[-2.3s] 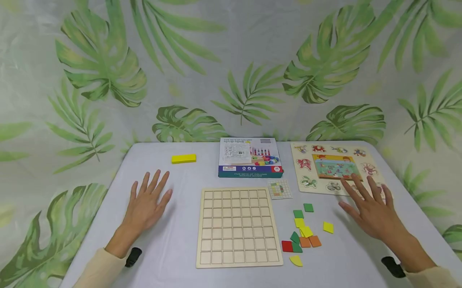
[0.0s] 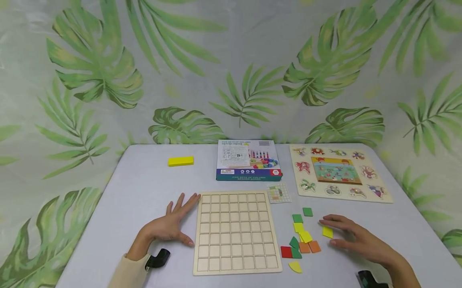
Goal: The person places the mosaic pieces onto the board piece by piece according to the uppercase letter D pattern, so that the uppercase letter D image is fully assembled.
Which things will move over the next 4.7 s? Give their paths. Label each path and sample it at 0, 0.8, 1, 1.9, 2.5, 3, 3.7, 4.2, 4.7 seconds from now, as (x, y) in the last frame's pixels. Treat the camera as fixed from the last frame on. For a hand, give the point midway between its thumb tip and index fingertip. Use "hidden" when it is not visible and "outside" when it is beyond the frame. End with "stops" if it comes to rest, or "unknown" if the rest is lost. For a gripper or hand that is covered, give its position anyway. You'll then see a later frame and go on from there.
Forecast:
yellow square tile: (328, 232) (328, 232) (328, 232) (328, 233) (327, 231) (326, 229) (316, 222) (304, 217) (283, 212)
right hand: (324, 231) (324, 236) (325, 236) (324, 235) (323, 233) (324, 231) (314, 224) (303, 220) (283, 214)

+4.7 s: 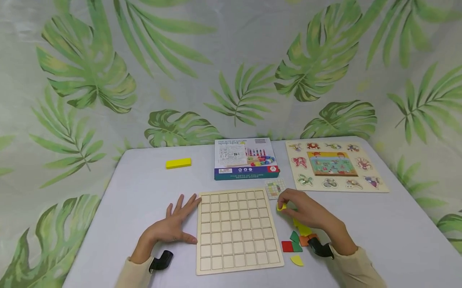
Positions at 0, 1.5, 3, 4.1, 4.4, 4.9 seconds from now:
yellow square tile: (282, 207) (231, 203) stops
right hand: (282, 210) (232, 204) (235, 205) (256, 204) (272, 202) (293, 200)

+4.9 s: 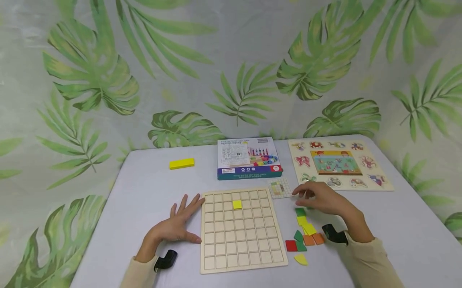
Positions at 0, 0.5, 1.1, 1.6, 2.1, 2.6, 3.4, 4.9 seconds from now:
green square tile: (310, 205) (310, 205) (310, 205) (310, 205) (310, 205) (310, 205) (311, 206) (287, 198)
right hand: (296, 199) (309, 203) (314, 203) (315, 203) (315, 204) (314, 205) (315, 204) (293, 195)

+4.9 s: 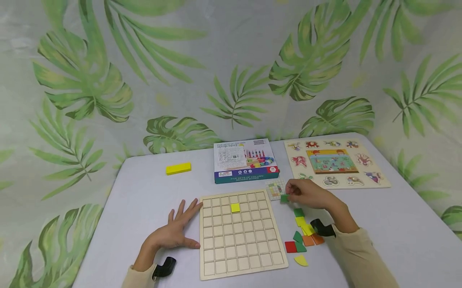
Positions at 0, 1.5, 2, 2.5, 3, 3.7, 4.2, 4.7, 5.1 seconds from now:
green square tile: (284, 198) (227, 205) (225, 206) stops
right hand: (290, 195) (232, 201) (229, 203) (230, 205) (231, 207) (232, 203) (246, 202) (265, 203) (276, 198)

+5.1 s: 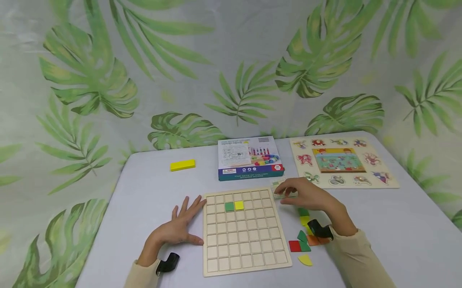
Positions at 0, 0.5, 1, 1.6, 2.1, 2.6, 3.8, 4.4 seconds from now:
green square tile: (303, 212) (303, 212) (303, 212) (303, 212) (303, 212) (302, 210) (298, 205) (284, 205)
right hand: (281, 197) (292, 203) (297, 206) (299, 207) (301, 209) (302, 209) (299, 206) (286, 204)

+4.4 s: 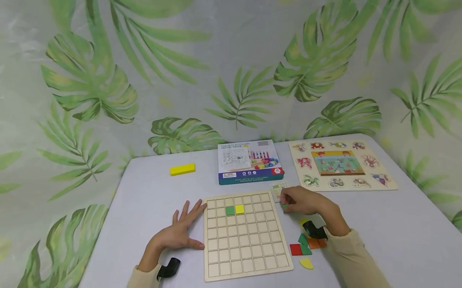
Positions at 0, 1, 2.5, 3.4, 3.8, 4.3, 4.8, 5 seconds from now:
green square tile: (284, 207) (241, 204) (220, 208) stops
right hand: (286, 206) (240, 205) (222, 204) (223, 210) stops

